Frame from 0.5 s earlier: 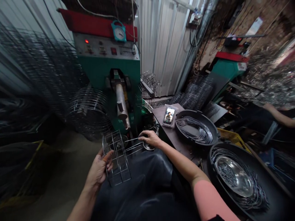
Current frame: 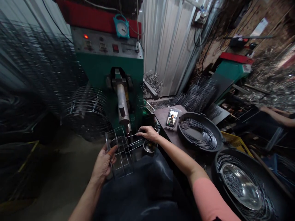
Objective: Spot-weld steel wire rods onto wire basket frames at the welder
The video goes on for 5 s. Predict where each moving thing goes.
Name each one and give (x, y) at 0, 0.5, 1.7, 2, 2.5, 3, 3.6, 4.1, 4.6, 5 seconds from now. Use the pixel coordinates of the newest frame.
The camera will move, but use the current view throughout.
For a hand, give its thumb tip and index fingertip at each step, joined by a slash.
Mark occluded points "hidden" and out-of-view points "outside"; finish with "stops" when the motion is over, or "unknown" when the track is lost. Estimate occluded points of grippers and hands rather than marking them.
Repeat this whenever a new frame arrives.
round wire basket frame with long handles: (121, 151) (123, 148) (124, 148) (125, 147) (125, 147) (124, 147) (124, 144) (123, 142) (125, 149) (119, 150)
left hand: (118, 148)/(113, 142) (121, 144)/(116, 140) (121, 141)/(115, 137) (121, 140)/(116, 137) (121, 139)/(116, 137) (120, 138)/(115, 137) (119, 135)/(113, 134) (119, 133)/(114, 133) (121, 139)/(115, 138) (114, 146)/(112, 142)
right hand: (136, 135)/(137, 135) (136, 132)/(138, 133) (136, 130)/(140, 132) (136, 130)/(140, 132) (138, 131)/(139, 130) (138, 132)/(141, 133) (137, 129)/(140, 130) (136, 127)/(140, 129) (139, 132)/(142, 134) (144, 137)/(146, 135)

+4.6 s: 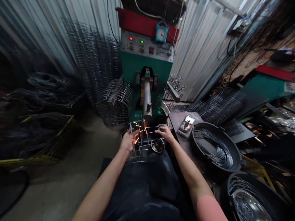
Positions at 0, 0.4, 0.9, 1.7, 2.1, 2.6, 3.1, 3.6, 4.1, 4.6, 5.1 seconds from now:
round wire basket frame with long handles: (141, 141) (135, 140) (139, 157) (137, 192) (136, 192) (137, 194) (137, 189) (136, 186) (139, 187) (139, 186) (138, 185)
left hand: (140, 131)/(134, 129) (133, 135)/(131, 131) (108, 147)/(102, 136) (139, 137)/(138, 133) unknown
right hand: (155, 129)/(157, 132) (159, 135)/(161, 133) (149, 140)/(152, 138) (151, 134)/(149, 133) (150, 138)/(149, 136) (151, 138)/(147, 134) (153, 139)/(147, 133) (153, 134)/(149, 129) (152, 131)/(149, 128) stops

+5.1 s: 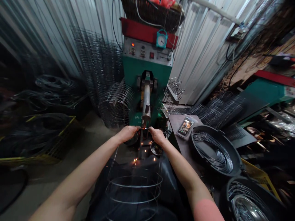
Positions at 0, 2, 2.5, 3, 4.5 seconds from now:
round wire basket frame with long handles: (135, 186) hidden hidden (133, 181) (128, 155)
right hand: (150, 131)/(149, 131) (185, 156)/(183, 151) (239, 216)/(238, 218) (250, 220)/outside (148, 134)/(149, 138)

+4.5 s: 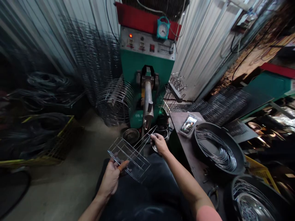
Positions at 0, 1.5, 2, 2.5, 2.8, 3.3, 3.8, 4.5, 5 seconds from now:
round wire basket frame with long handles: (130, 158) (130, 166) (137, 186) (135, 173) (135, 167) (133, 163) (131, 163) (129, 159) (128, 157)
small steel wire piece: hidden hidden hidden hidden hidden hidden (168, 152) (155, 137) (151, 134)
left hand: (128, 162)/(119, 153) (126, 174)/(120, 165) unknown
right hand: (151, 135)/(151, 139) (151, 161)/(147, 164) (167, 162)/(158, 162) (247, 218)/(245, 217) (250, 219)/(247, 219) outside (168, 152)/(167, 156) (155, 137)/(154, 142) (151, 134)/(150, 138)

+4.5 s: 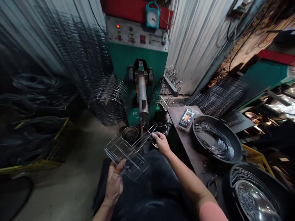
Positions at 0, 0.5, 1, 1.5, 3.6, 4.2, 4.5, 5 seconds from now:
round wire basket frame with long handles: (127, 157) (126, 156) (124, 151) (124, 151) hidden hidden hidden hidden
round wire basket frame: hidden hidden hidden hidden hidden (103, 105) (79, 127) (142, 176)
small steel wire piece: (153, 133) (148, 131) (148, 126) hidden hidden hidden hidden hidden
left hand: (123, 161)/(121, 160) (121, 159)/(120, 158) (121, 152)/(119, 152) (121, 153)/(118, 152) (53, 185)/(50, 186) (115, 109)/(106, 108) (93, 117)/(91, 117) (127, 152)/(126, 152)
right hand: (152, 133)/(152, 138) (148, 131)/(148, 135) (146, 128)/(147, 131) (145, 151)/(144, 153) unknown

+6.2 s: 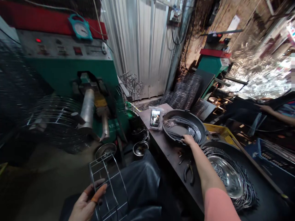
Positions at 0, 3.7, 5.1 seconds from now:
round wire basket frame: (109, 187) (114, 177) (85, 184)
curved steel wire rod: hidden (192, 120) (114, 180)
left hand: (107, 191)/(104, 182) (112, 181)/(110, 175) (74, 177)/(82, 174)
right hand: (181, 140)/(181, 137) (194, 116)/(194, 118) (128, 179)/(129, 182)

